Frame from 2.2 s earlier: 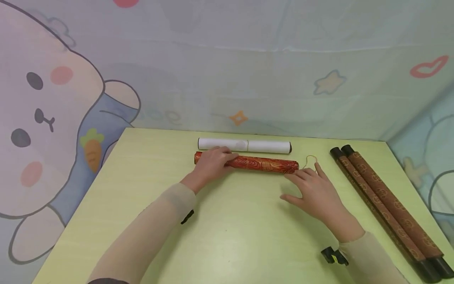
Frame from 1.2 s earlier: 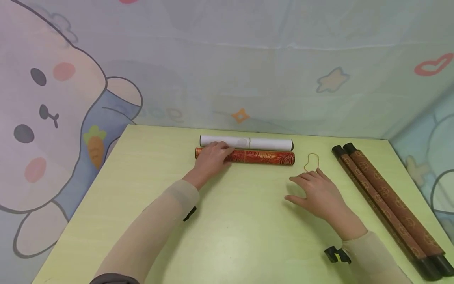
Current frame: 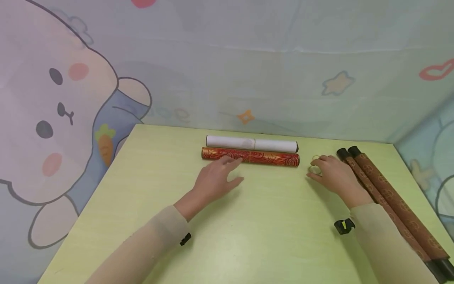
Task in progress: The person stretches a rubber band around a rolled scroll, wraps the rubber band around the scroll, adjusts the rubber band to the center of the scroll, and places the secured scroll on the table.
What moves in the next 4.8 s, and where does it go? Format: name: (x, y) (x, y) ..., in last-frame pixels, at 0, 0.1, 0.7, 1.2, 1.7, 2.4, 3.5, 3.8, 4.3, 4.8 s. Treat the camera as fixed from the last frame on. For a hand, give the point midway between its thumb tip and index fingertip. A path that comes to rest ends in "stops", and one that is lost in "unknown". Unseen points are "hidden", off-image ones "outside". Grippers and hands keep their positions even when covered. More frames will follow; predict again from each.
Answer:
thin yellow rubber band: (314, 163) (314, 163) (315, 164) (315, 164) (311, 165) (293, 171) (278, 171) (267, 172) (266, 175) (263, 175)
left hand: (240, 167) (240, 168) (239, 175) (240, 177) (242, 177) (267, 169) (268, 168) (265, 166) (265, 169) (261, 174)
right hand: (303, 169) (303, 170) (304, 172) (307, 171) (307, 168) (296, 163) (281, 165) (272, 168) (266, 168) (267, 166)

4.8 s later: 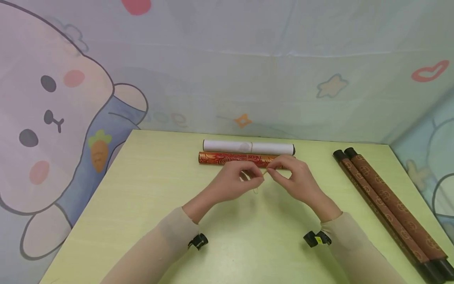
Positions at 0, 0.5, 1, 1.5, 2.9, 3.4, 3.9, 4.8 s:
thin yellow rubber band: (260, 179) (262, 176) (259, 182) (259, 175) (247, 169) (246, 170) (247, 171) (247, 174)
left hand: (258, 178) (256, 178) (261, 171) (261, 169) (253, 165) (251, 166) (252, 168) (253, 172)
right hand: (264, 169) (264, 170) (261, 173) (258, 178) (288, 174) (324, 168) (349, 169) (361, 190)

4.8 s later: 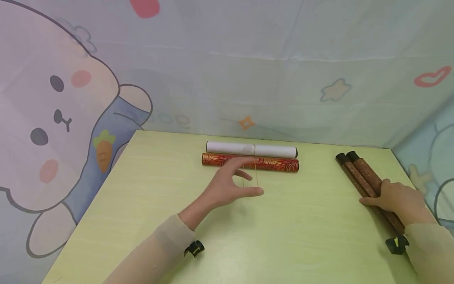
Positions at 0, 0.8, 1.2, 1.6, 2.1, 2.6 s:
brown double scroll with black ends: (387, 206) (388, 204) (387, 196) (379, 186) (361, 178) (338, 176)
right hand: (363, 193) (364, 190) (359, 183) (349, 175) (330, 169) (310, 171)

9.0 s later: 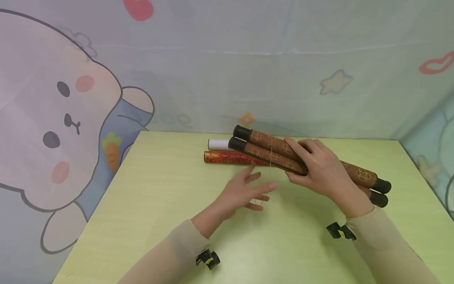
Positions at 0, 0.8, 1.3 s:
thin yellow rubber band: (271, 159) (268, 148) (261, 148)
left hand: (260, 170) (250, 162) (240, 157)

